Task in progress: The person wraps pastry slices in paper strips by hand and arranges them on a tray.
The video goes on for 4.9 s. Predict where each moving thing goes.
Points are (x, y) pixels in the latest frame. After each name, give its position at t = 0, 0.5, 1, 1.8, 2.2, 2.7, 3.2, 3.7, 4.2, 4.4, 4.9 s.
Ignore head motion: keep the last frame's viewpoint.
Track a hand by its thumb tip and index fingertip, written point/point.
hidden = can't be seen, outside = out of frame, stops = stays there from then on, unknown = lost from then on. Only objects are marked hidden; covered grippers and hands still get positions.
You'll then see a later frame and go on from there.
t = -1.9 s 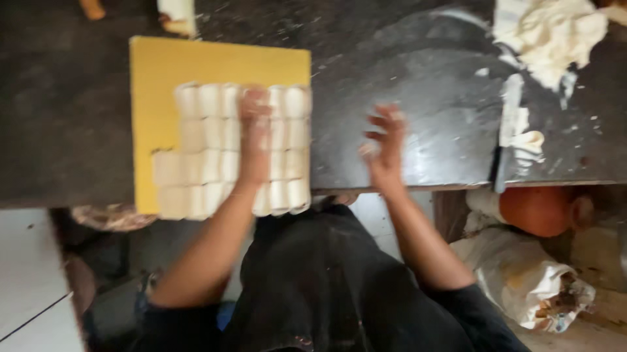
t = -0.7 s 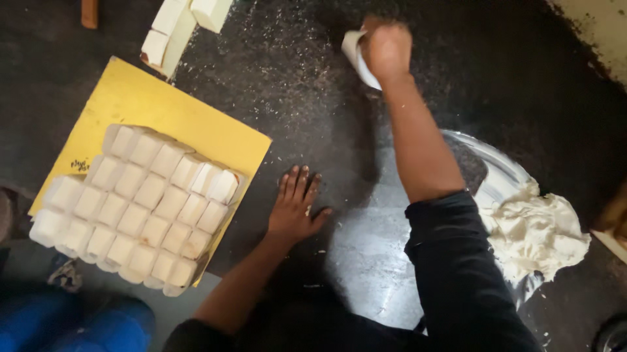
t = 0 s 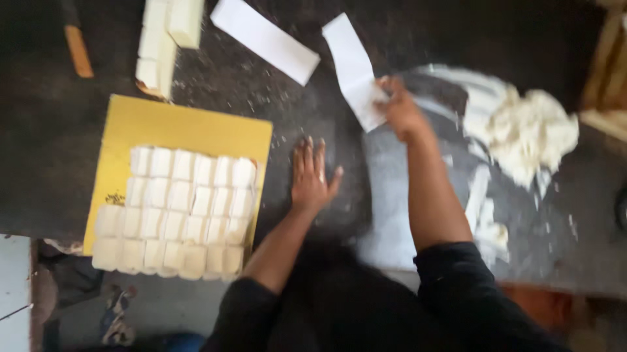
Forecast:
palette knife with black handle: (477, 196) (477, 196) (467, 213) (438, 226) (461, 220) (327, 253) (455, 257) (506, 282) (404, 248) (392, 227) (426, 212)
white paper strip: (354, 72) (428, 181) (450, 228) (386, 218) (364, 210) (358, 223) (447, 269) (390, 237) (385, 218) (381, 226) (374, 227)
left hand: (339, 168)/(319, 141) (365, 202)/(351, 184) (414, 249)/(409, 212) (352, 210)/(350, 187) (317, 214)/(317, 183) (309, 213)/(308, 178) (396, 247)/(417, 227) (344, 219)/(342, 196) (343, 232)/(348, 201) (338, 235)/(341, 218) (328, 239)/(325, 238)
right hand: (375, 104)/(378, 86) (440, 215)/(445, 205) (453, 253)/(472, 243) (439, 272)/(443, 270) (473, 255)/(471, 258) (345, 266)/(348, 259) (460, 297)/(458, 282) (499, 309)/(501, 301) (411, 272)/(408, 254) (399, 256)/(398, 239) (423, 229)/(424, 216)

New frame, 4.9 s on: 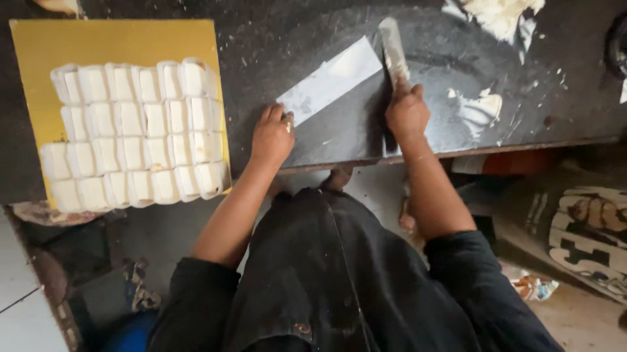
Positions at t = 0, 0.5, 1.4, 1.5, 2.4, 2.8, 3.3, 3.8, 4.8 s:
palette knife with black handle: (397, 66) (320, 115) (445, 36) (451, 40) (427, 47) stops
white paper strip: (328, 82) (344, 67) (326, 47) stops
cream pastry slice: hidden hidden hidden hidden outside (397, 22) (371, 35) (357, 42) (374, 33)
left hand: (291, 118)/(289, 118) (302, 128)/(303, 110) (254, 44)/(227, 40) outside outside (332, 46)/(308, 2) (271, 74)/(270, 56) (274, 76)/(270, 57) (279, 75)/(271, 57)
right hand: (398, 93)/(399, 78) (336, 149)/(330, 128) (439, 76)/(442, 61) (437, 65)/(444, 55) (364, 64)/(399, 17) (381, 46)/outside (363, 53)/(398, 4) (360, 54)/(377, 34) (374, 39)/(384, 30)

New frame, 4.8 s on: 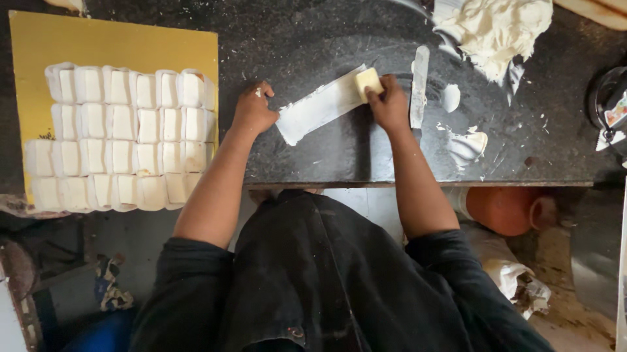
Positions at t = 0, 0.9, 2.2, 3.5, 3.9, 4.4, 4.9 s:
palette knife with black handle: (418, 96) (418, 96) (418, 96) (418, 96) (418, 96) (384, 85) (405, 116)
white paper strip: (321, 106) (301, 113) (277, 125) outside outside outside outside
cream pastry slice: (368, 84) (325, 100) (281, 123) outside outside outside outside
left hand: (274, 113)/(268, 95) (270, 112)/(268, 107) (265, 104)/(263, 88) (29, 100)/outside outside/(5, 66) (215, 61)/(200, 33) outside
right hand: (368, 90)/(378, 82) (323, 116)/(340, 92) (288, 136)/(303, 114) (141, 123)/(152, 82) (182, 130)/(203, 92) (369, 117)/(400, 102) (405, 151)/(423, 123)

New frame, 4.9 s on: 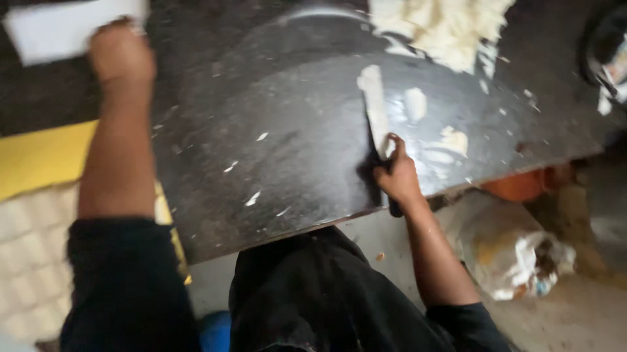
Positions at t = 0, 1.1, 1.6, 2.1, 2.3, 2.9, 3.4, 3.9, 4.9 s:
palette knife with black handle: (376, 121) (293, 191) (342, 169) (262, 197) (409, 155) (394, 149) (432, 152) (390, 162) (365, 128)
white paper strip: (73, 27) (142, 30) (79, 23) (162, 68) (168, 157) (292, 171) (274, 152) (278, 156) (287, 157)
white paper strip: hidden (157, 54) (152, 67) (143, 199) stops
left hand: (129, 37)/(128, 30) (111, 18)/(104, 31) outside (122, 68)/(85, 44) (147, 184)/(136, 149) (240, 185)/(235, 172) (266, 181)/(235, 148) (246, 185)/(224, 174) (243, 209)/(239, 201)
right hand: (381, 169)/(393, 135) (308, 226)/(299, 194) (341, 211)/(347, 179) (297, 219)/(290, 193) (403, 185)/(413, 176) (411, 197)/(412, 172) (430, 189)/(435, 171) (407, 200)/(400, 187) (364, 163)/(381, 165)

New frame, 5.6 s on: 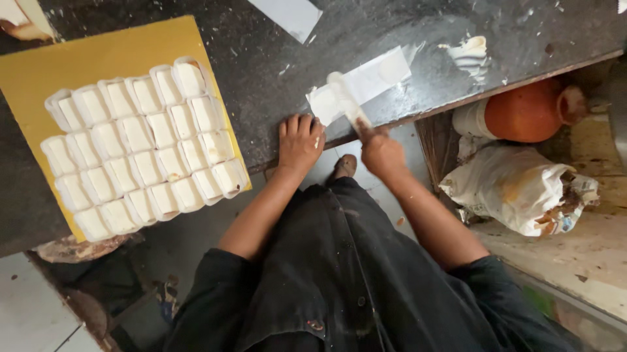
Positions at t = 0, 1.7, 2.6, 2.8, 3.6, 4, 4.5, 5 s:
palette knife with black handle: (350, 105) hidden (463, 3) stops
white paper strip: (360, 85) (363, 78) (363, 78) (363, 78) (360, 63) (354, 67) (350, 68) (348, 69)
cream pastry slice: hidden hidden (417, 35) (417, 34) (395, 44) (378, 56) (366, 60) (348, 67)
left hand: (322, 129)/(317, 120) (288, 119)/(274, 107) (323, 65)/(317, 52) (321, 63)/(315, 50) (320, 66)/(315, 51) (321, 65)/(316, 52) (321, 65)/(316, 52) (320, 60)/(314, 45)

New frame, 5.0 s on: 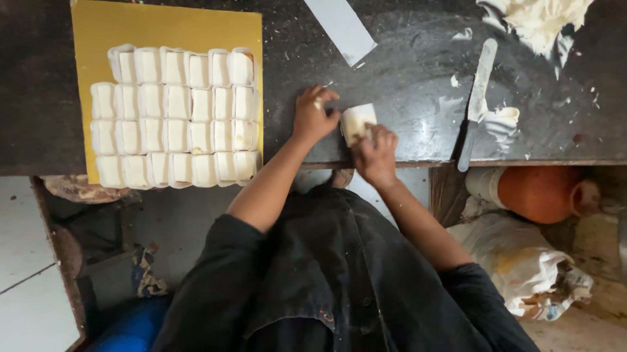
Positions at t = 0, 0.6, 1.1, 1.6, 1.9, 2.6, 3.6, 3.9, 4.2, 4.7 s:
palette knife with black handle: (477, 103) (477, 103) (477, 103) (477, 103) (477, 103) (477, 103) (512, 130) (505, 128) (539, 119) (505, 143)
white paper strip: (359, 123) (299, 108) (78, 41) (97, 48) (97, 48) (97, 48) hidden hidden hidden hidden
white paper strip: (343, 27) (343, 27) (343, 27) (345, 5) (330, 30) (317, 45) (355, 49) (352, 62) (343, 64) (345, 80)
cream pastry slice: (359, 123) (298, 109) (72, 40) (97, 48) (97, 48) (97, 48) hidden hidden hidden hidden
left hand: (335, 107)/(332, 93) (306, 116)/(267, 99) (99, 40)/(35, 12) (102, 119)/(74, 90) (98, 157)/(69, 126) outside/(413, 333) (386, 99)/(393, 66) (392, 84)/(390, 62) (388, 77)/(383, 53) (386, 95)/(383, 75)
right hand: (358, 143)/(363, 134) (313, 136)/(335, 75) (276, 69)/(306, 23) (341, 64)/(358, 31) (359, 84)/(363, 81) (369, 98)/(378, 66) (502, 149)/(498, 145) (486, 161)/(500, 140) (509, 145)/(519, 126) (493, 179)/(484, 153)

